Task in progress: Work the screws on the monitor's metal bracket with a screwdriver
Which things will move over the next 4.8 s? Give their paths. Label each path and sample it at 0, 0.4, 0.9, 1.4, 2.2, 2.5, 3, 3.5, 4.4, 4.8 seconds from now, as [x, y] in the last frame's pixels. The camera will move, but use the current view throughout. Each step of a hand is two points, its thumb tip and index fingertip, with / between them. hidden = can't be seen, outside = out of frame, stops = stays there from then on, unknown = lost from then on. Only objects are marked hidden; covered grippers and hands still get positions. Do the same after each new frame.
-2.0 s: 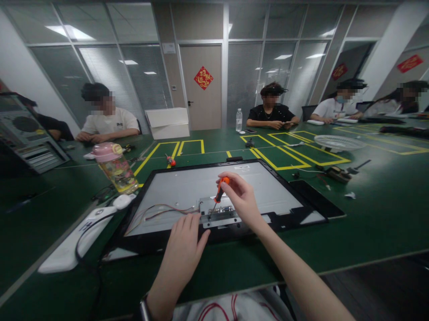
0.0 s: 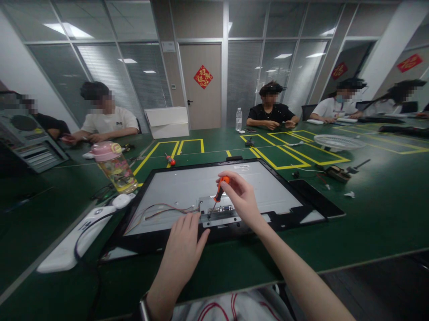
right hand: [222, 183]/[218, 177] [221, 183]/[218, 177] [221, 182]/[219, 177] [222, 182]/[219, 177] [221, 185]/[213, 182] [222, 186]/[215, 183] [222, 189]/[219, 189] [221, 188]/[218, 187] [226, 182]/[220, 184] [228, 179]/[219, 181]

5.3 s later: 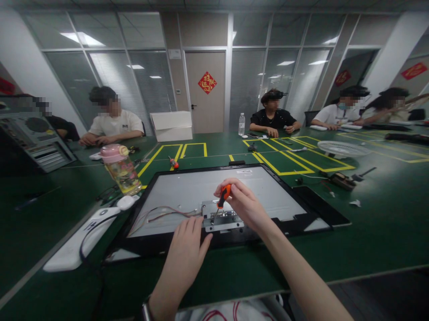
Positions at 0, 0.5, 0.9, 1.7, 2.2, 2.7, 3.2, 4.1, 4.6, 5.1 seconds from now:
orange and black screwdriver: [222, 202] [222, 201] [224, 203] [223, 199] [223, 199] [224, 198] [239, 194] [246, 190] [243, 190] [235, 197]
right hand: [231, 185]/[222, 187] [231, 185]/[221, 182] [230, 188]/[222, 185] [231, 184]/[220, 179] [224, 191]/[220, 173] [228, 188]/[223, 176] [240, 182]/[241, 175] [239, 180]/[241, 175] [237, 181]/[238, 176] [230, 188]/[226, 186]

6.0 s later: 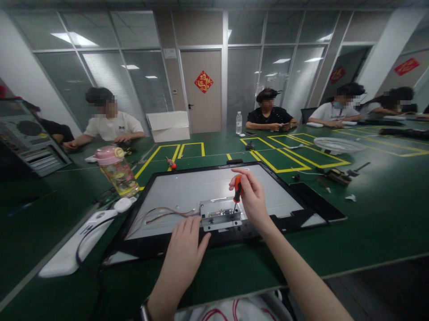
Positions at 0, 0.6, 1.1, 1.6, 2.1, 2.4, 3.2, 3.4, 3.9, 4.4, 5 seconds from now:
right hand: [242, 175]/[232, 172] [247, 172]/[238, 168] [247, 171]/[239, 171] [240, 174]/[232, 173] [230, 181]/[229, 176] [238, 177]/[232, 175] [237, 177]/[233, 175] [241, 176]/[232, 176] [242, 176]/[236, 172] [235, 179]/[233, 180] [235, 180]/[234, 180]

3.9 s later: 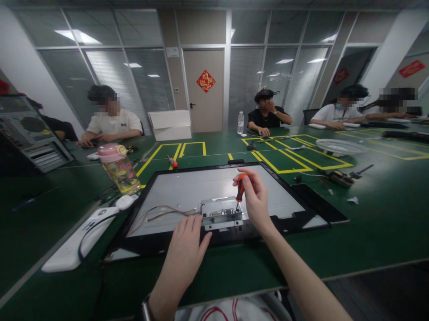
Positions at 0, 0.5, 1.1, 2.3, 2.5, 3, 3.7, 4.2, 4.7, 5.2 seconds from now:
right hand: [245, 175]/[238, 172] [237, 179]/[236, 180] [238, 180]/[236, 180] [239, 179]/[234, 175] [243, 178]/[236, 171] [239, 180]/[235, 177] [242, 180]/[233, 175] [233, 183]/[231, 180] stops

